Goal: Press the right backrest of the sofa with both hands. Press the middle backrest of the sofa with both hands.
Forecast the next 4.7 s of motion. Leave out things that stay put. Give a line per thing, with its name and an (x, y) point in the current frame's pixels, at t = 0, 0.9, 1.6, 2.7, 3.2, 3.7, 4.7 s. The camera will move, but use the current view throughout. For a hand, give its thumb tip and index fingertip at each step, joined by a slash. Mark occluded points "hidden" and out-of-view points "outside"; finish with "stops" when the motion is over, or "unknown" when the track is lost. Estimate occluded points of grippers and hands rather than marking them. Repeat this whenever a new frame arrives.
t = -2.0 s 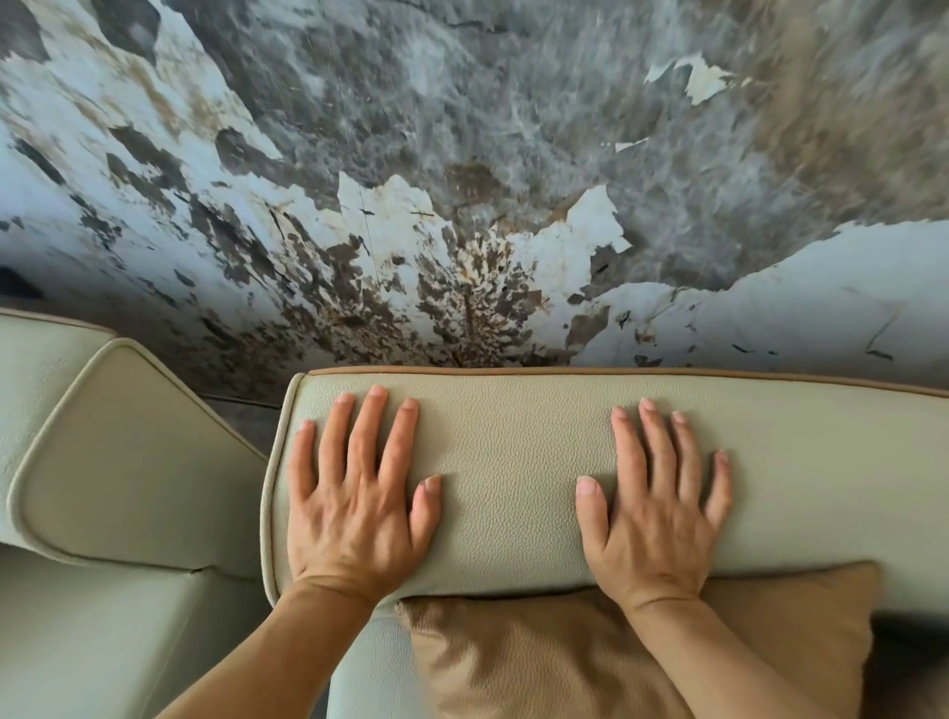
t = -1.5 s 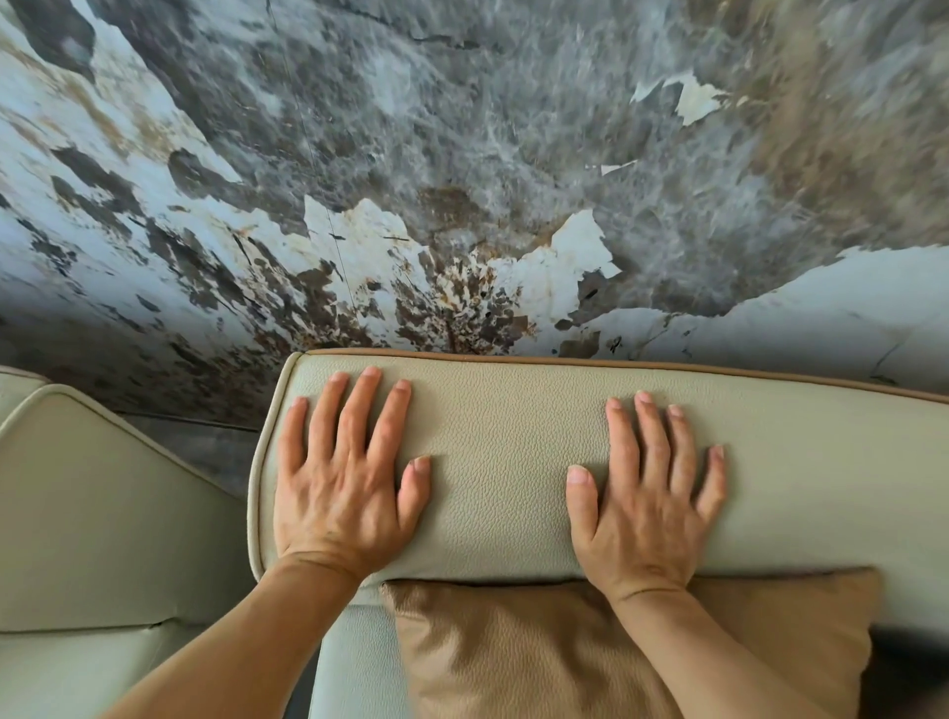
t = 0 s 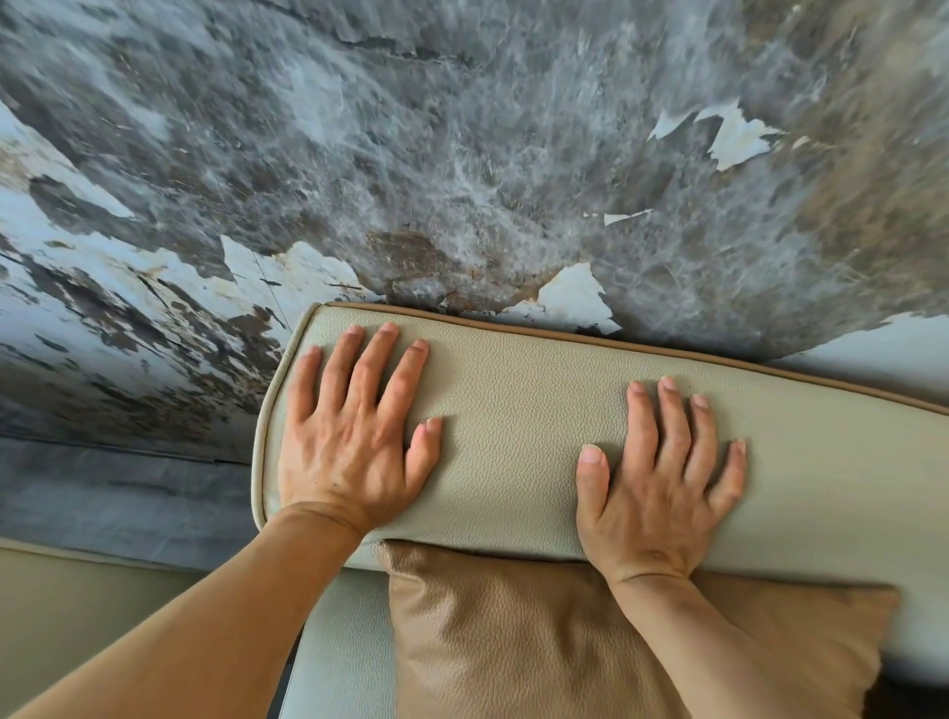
cream sofa section with brown cushions: (749, 541) (737, 525) (711, 553) stops
left hand: (430, 408)/(406, 342) (443, 395)/(420, 332) (308, 493)/(320, 393) unknown
right hand: (598, 434)/(651, 384) (602, 418)/(653, 370) (553, 574)/(624, 479) unknown

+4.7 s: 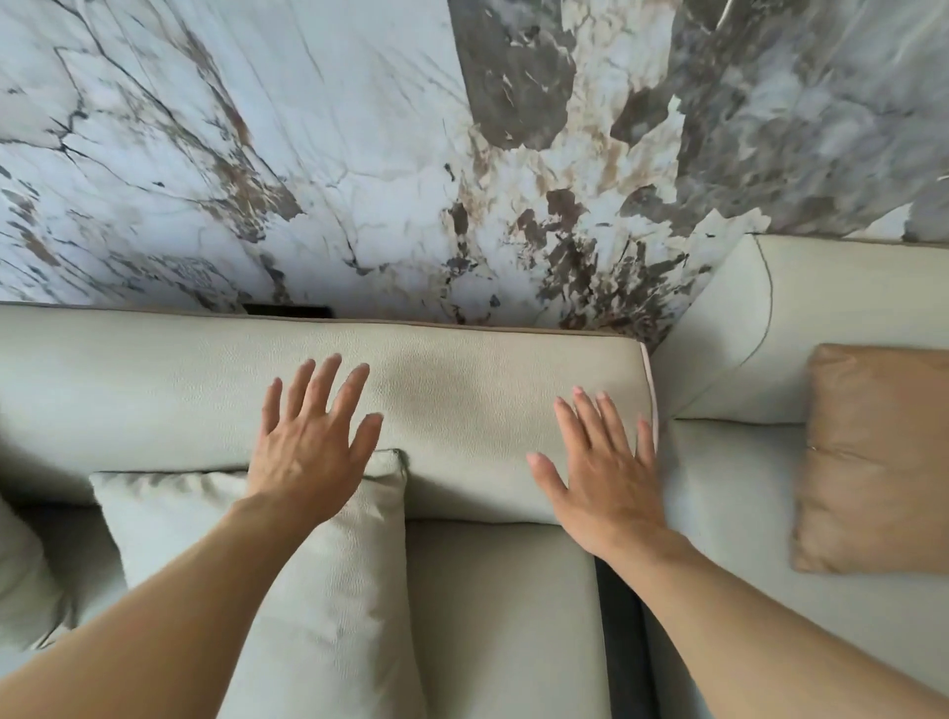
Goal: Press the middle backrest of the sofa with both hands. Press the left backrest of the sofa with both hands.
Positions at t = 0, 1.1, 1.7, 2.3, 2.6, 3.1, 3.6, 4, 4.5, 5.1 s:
cream sofa section with curved armrest and cream cushions: (297, 526) (400, 420) (407, 400) (406, 387) (402, 389) (399, 399) (359, 423) (165, 503) stops
left hand: (372, 411)/(360, 363) (387, 350)/(363, 311) (391, 318)/(367, 282) (393, 291)/(367, 259) (393, 287)/(368, 257) (394, 285)/(369, 257) (395, 287)/(371, 258) (376, 301)/(353, 261) (5, 306)/outside unknown
right hand: (539, 446)/(560, 389) (503, 354)/(528, 316) (500, 315)/(520, 280) (495, 282)/(513, 249) (495, 279)/(512, 246) (494, 277)/(511, 243) (493, 285)/(509, 250) (478, 290)/(498, 252) (357, 272)/(412, 169) unknown

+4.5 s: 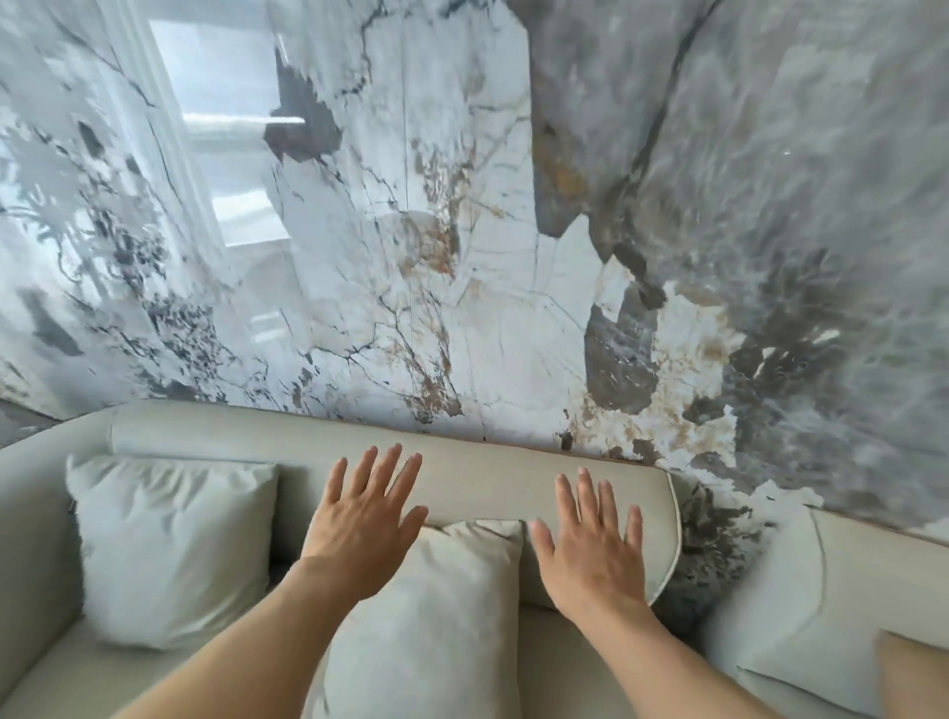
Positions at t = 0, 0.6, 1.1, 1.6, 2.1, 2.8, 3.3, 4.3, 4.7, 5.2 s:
cream sofa section with curved armrest and cream cushions: (297, 586) (297, 586) (297, 586) (297, 586) (297, 586) (297, 586) (336, 514) (349, 489) (349, 486) (351, 672)
left hand: (414, 500)/(408, 443) outside outside outside outside (157, 447)/(163, 414) (180, 429)/(186, 399) (217, 398)/(224, 371) (217, 398)/(224, 371) (186, 398)/(200, 378)
right hand: (533, 513)/(562, 466) (99, 587)/(204, 490) outside outside (57, 413)/(117, 388) (201, 454)/(233, 429) (223, 438)/(251, 412) (254, 407)/(277, 388) (253, 407)/(277, 388) (239, 406)/(267, 391)

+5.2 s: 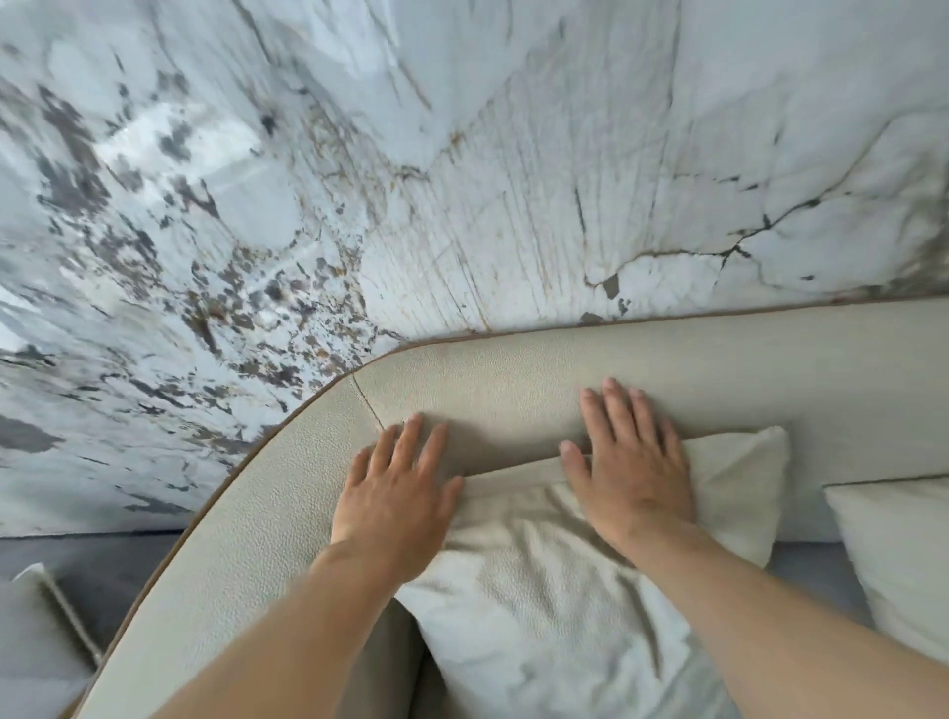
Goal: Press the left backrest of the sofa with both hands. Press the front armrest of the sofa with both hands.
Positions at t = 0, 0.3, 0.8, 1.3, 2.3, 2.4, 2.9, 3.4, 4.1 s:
cream sofa section with curved armrest and cream cushions: (756, 534) (756, 534) (756, 534) (756, 534) (756, 534) (756, 534) (756, 534) (756, 534) outside
left hand: (454, 474)/(437, 414) (428, 516)/(416, 444) (357, 473)/(392, 400) (345, 583)/(427, 495) outside/(134, 698) outside/(164, 680) outside/(224, 686) outside/(233, 683) outside/(253, 688)
right hand: (569, 441)/(593, 385) (589, 485)/(620, 429) (531, 553)/(612, 506) outside outside outside outside outside outside

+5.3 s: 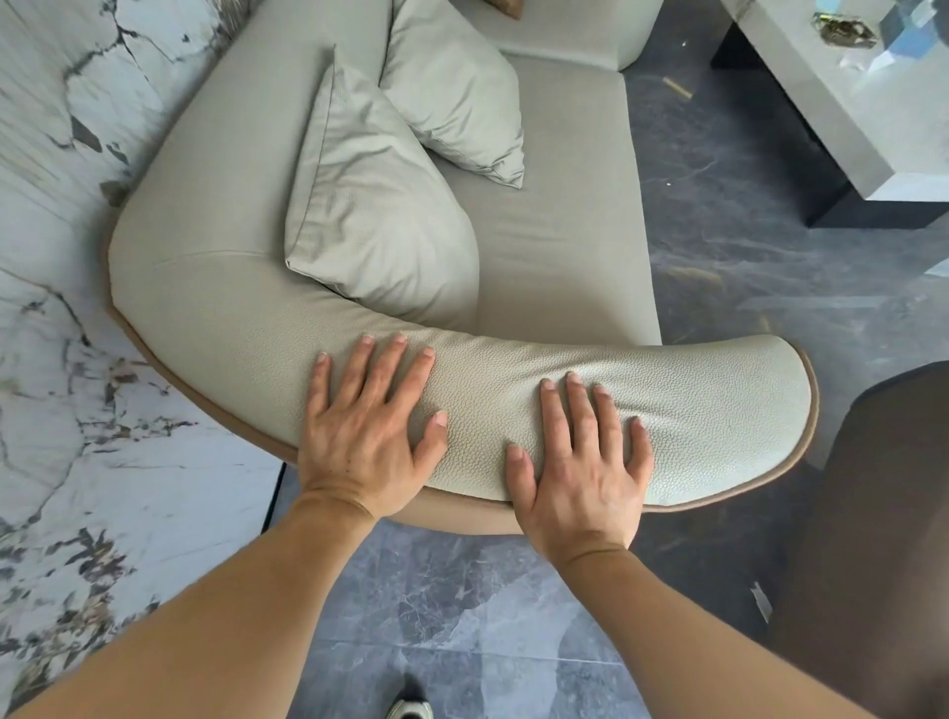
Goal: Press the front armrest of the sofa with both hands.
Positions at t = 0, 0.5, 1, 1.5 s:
cream sofa section with curved armrest and cream cushions: (482, 245) (480, 203) (476, 202) (488, 180)
left hand: (435, 414)/(419, 355) (439, 372)/(424, 317) (438, 372)/(424, 316) (437, 358)/(426, 302)
right hand: (517, 439)/(556, 385) (517, 393)/(554, 346) (517, 394)/(552, 347) (536, 379)/(572, 327)

